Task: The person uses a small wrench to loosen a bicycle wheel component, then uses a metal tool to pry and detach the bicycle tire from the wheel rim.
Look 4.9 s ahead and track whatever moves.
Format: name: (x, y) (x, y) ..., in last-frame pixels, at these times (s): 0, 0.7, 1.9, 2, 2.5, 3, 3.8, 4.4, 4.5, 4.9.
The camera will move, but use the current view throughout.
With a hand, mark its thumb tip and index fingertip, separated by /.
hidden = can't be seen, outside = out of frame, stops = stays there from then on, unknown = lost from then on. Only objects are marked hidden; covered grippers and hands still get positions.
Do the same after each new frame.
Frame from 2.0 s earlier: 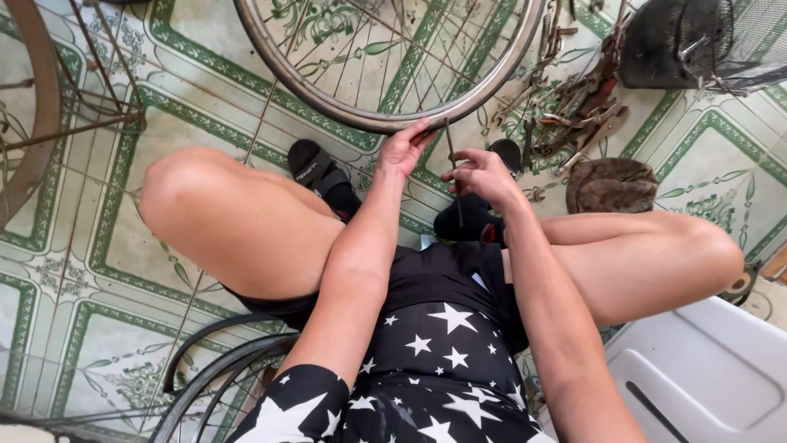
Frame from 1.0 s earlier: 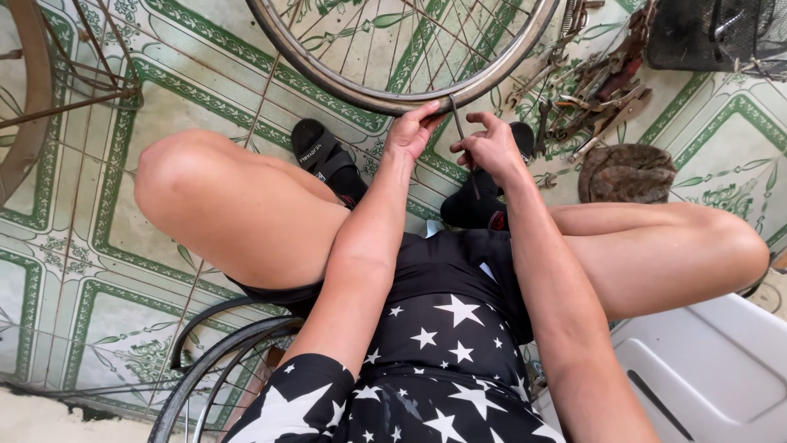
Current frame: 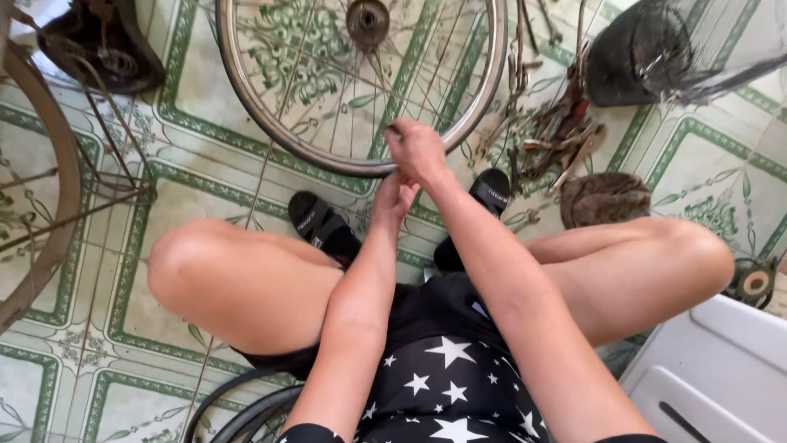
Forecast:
thin metal wrench: (395, 130) (431, 110) (479, 156) (459, 180) (445, 195) (443, 195) (385, 145) (436, 106) (405, 129) (410, 121)
spoked bicycle wheel with tire: (365, 39) (361, 32) (362, 57) (363, 62) (363, 74) (367, 67) (360, 58) (365, 32) stops
left hand: (403, 163)/(412, 154) (388, 159)/(401, 157) (402, 158)/(403, 151) (404, 158)/(404, 150) (406, 160)/(407, 149) (408, 164)/(408, 152) (401, 163)/(403, 157) (387, 154)/(403, 153) (383, 154)/(402, 152) (381, 157)/(398, 153)
right hand: (389, 133)/(394, 130) (429, 113)/(431, 119) (474, 156)/(478, 148) (460, 172)/(460, 161) (444, 191)/(439, 182) (441, 190)/(438, 176) (397, 143)/(401, 142) (422, 116)/(421, 121) (406, 130)/(411, 133) (408, 123)/(410, 125)

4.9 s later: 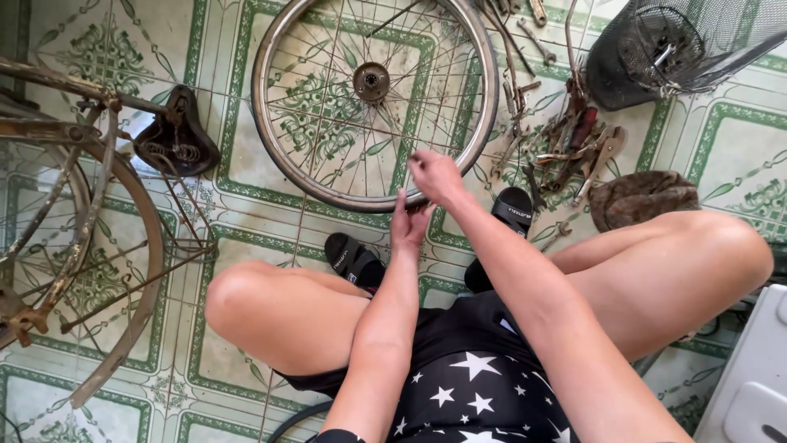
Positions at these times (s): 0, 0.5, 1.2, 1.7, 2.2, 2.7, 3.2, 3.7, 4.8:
thin metal wrench: (416, 155) (432, 171) (459, 223) (456, 221) (453, 219) (453, 157) (410, 171) (413, 154) (444, 153)
spoked bicycle wheel with tire: (373, 89) (377, 82) (374, 107) (378, 118) (379, 123) (381, 125) (376, 101) stops
left hand: (400, 191)/(417, 185) (408, 189)/(414, 184) (421, 193)/(422, 182) (424, 194)/(425, 183) (424, 194)/(424, 182) (423, 193)/(425, 183) (420, 194)/(426, 189) (422, 191)/(429, 184) (417, 196)/(421, 191)
right hand: (413, 158)/(416, 159) (441, 159)/(435, 148) (455, 217)/(450, 207) (453, 216)/(448, 207) (448, 212)/(447, 194) (441, 167)/(439, 167) (411, 169)/(415, 169) (409, 159)/(413, 158) (453, 147)/(444, 141)

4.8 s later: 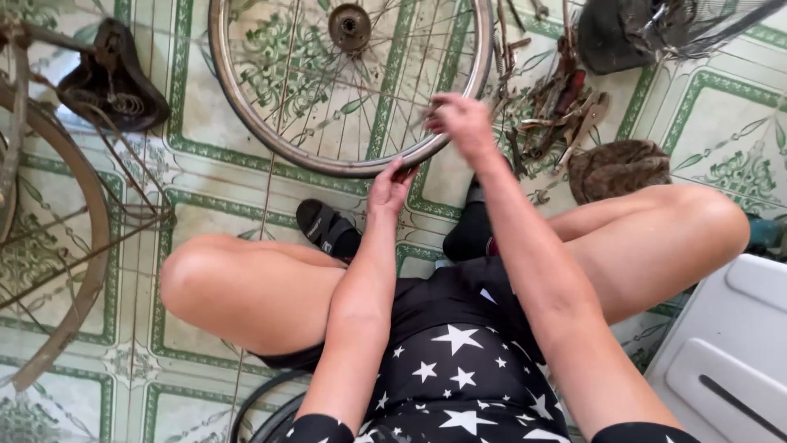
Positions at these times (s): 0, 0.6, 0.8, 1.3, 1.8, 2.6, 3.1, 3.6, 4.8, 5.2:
thin metal wrench: (433, 111) (455, 170) (447, 179) (440, 180) (441, 185) (395, 118) (394, 129) (390, 110) (418, 102) (486, 118)
spoked bicycle wheel with tire: (350, 42) (353, 61) (357, 69) (361, 82) (364, 90) (352, 66) (349, 40) (347, 34) (352, 37) (367, 63)
left hand: (398, 159)/(402, 154) (406, 154)/(407, 148) (408, 152)/(407, 145) (409, 156)/(407, 144) (409, 156)/(408, 144) (402, 158)/(405, 150) (396, 159)/(402, 152) (383, 147)/(403, 143) (398, 153)/(405, 149) (401, 151)/(404, 146)
right hand: (443, 105)/(433, 98) (453, 166)/(454, 155) (442, 173)/(439, 166) (438, 180)/(436, 175) (434, 176)/(433, 164) (396, 117)/(401, 124) (390, 141)/(391, 138) (389, 116)/(391, 111) (414, 105)/(412, 107) (478, 123)/(477, 108)

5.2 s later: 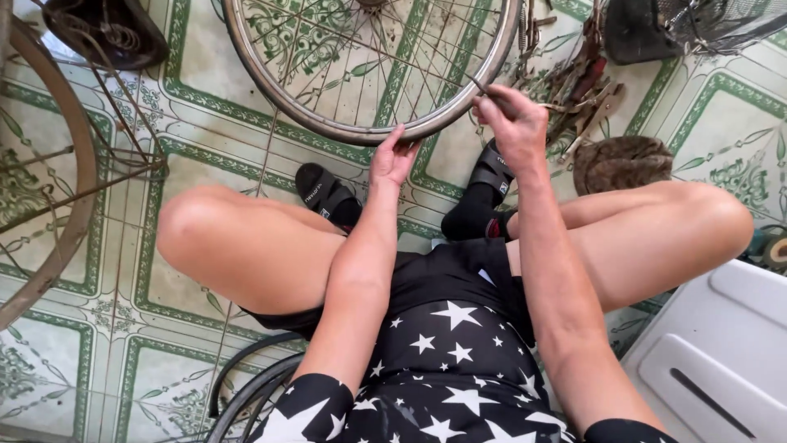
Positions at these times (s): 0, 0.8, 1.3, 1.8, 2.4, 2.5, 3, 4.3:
thin metal wrench: (494, 98) (450, 167) (447, 172) (443, 172) (470, 117) (435, 114) (385, 125) (405, 112)
spoked bicycle wheel with tire: (371, 32) (372, 63) (373, 71) (367, 80) (356, 19) (357, 22) (359, 26) (355, 31)
left hand: (400, 129)/(402, 125) (412, 136)/(411, 125) (410, 138)/(410, 126) (407, 144)/(406, 132) (402, 143)/(407, 130) (401, 143)/(406, 131) (396, 137)/(402, 131) (393, 146)/(406, 138)
right hand: (486, 103)/(485, 88) (450, 165)/(449, 148) (447, 169)/(441, 154) (441, 170)/(436, 155) (447, 120)/(440, 124) (423, 123)/(420, 125) (389, 120)/(391, 117) (398, 119)/(401, 112)

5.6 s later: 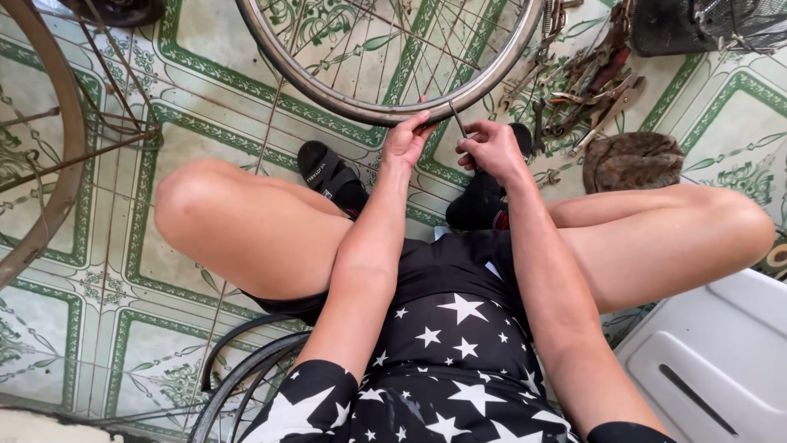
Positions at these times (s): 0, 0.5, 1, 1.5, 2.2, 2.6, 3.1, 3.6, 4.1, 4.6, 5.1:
thin metal wrench: (467, 141) (463, 154) (461, 152) (470, 106) (441, 66) (430, 65) (516, 59) (533, 89) (454, 157) stops
spoked bicycle wheel with tire: (389, 30) (390, 37) (391, 43) (395, 46) (391, 29) outside outside outside (377, 14) (383, 34) (390, 38)
left hand: (425, 115)/(426, 102) (425, 113)/(425, 100) (424, 113)/(424, 101) (428, 113)/(429, 100) (417, 115)/(427, 112) (415, 113)/(424, 110) (406, 111)/(410, 109) (407, 114)/(408, 108) (415, 114)/(417, 103) stops
right hand: (465, 141)/(463, 132) (458, 143)/(455, 136) (455, 137)/(451, 134) (474, 112)/(467, 100) (429, 73)/(434, 74) (424, 67)/(430, 70) (510, 56)/(505, 62) (528, 92)/(523, 80) (450, 144)/(448, 134) (445, 144)/(443, 137) (443, 139)/(445, 126)

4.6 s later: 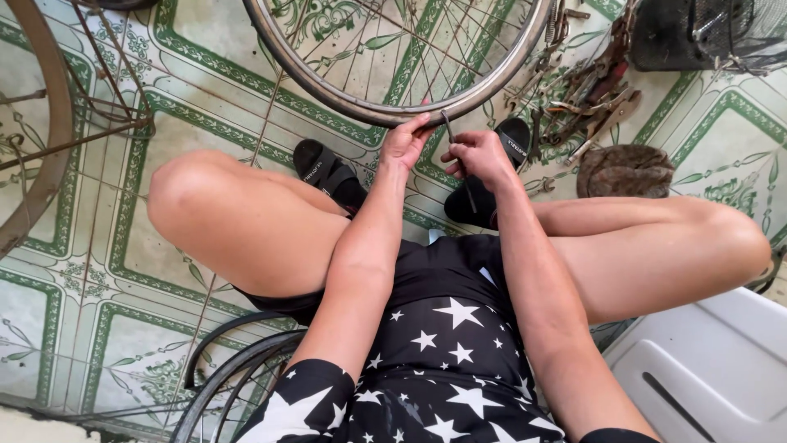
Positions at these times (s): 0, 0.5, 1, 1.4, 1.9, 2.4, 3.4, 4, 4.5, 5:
thin metal wrench: (459, 160) (457, 157) (458, 112) (413, 102) (479, 62) (440, 70) (458, 162) (452, 162) (453, 155) (443, 66)
spoked bicycle wheel with tire: (397, 30) (404, 34) (401, 35) (397, 21) outside outside (402, 15) (406, 40) (402, 47) (406, 39)
right hand: (454, 146)/(451, 139) (453, 140)/(454, 127) (461, 110)/(453, 103) (421, 95)/(425, 95) (459, 66)/(462, 66) (437, 74)/(440, 72) (458, 147)/(455, 135) (449, 145)/(448, 132) (450, 133)/(444, 125) (438, 75)/(441, 86)

